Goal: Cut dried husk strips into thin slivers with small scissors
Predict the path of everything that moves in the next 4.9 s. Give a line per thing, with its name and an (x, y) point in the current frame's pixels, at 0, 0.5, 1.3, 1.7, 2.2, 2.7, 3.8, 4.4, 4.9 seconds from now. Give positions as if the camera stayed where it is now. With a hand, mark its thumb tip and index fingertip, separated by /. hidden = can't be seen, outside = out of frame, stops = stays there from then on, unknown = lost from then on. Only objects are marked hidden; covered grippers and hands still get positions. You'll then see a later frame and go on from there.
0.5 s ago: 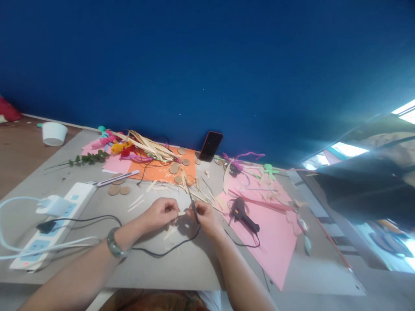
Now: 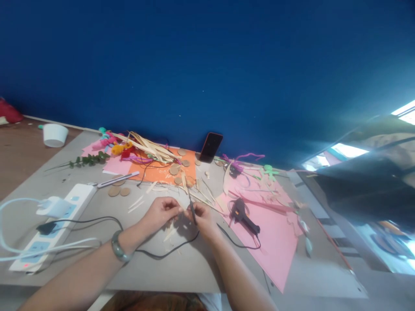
small black-handled scissors: (192, 206) (184, 210) (183, 212) (183, 213) (184, 212) (192, 206) (186, 207) (182, 212) (182, 212)
short pale dried husk strip: (182, 211) (169, 193) (169, 193) (169, 193) (170, 194) (182, 209) (177, 206) (175, 199) (175, 200)
left hand: (183, 208)/(180, 213) (172, 194)/(170, 198) (172, 196)/(170, 199) (172, 196)/(170, 199) (173, 196)/(170, 199) (182, 205)/(177, 209) (178, 202)/(176, 205) (175, 199)/(172, 202) (175, 199)/(171, 203)
right hand: (183, 211)/(190, 215) (181, 221)/(188, 223) (181, 224)/(190, 226) (181, 225)/(191, 227) (180, 223)/(191, 225) (184, 213)/(188, 213) (185, 219)/(187, 221) (180, 223)/(187, 226) (180, 224)/(189, 226)

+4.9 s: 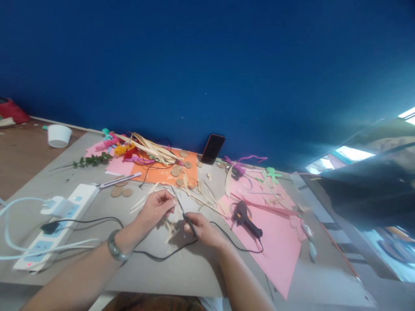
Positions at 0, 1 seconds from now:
small black-handled scissors: (184, 214) (189, 208)
right hand: (181, 226)/(190, 229) (184, 215)/(187, 219)

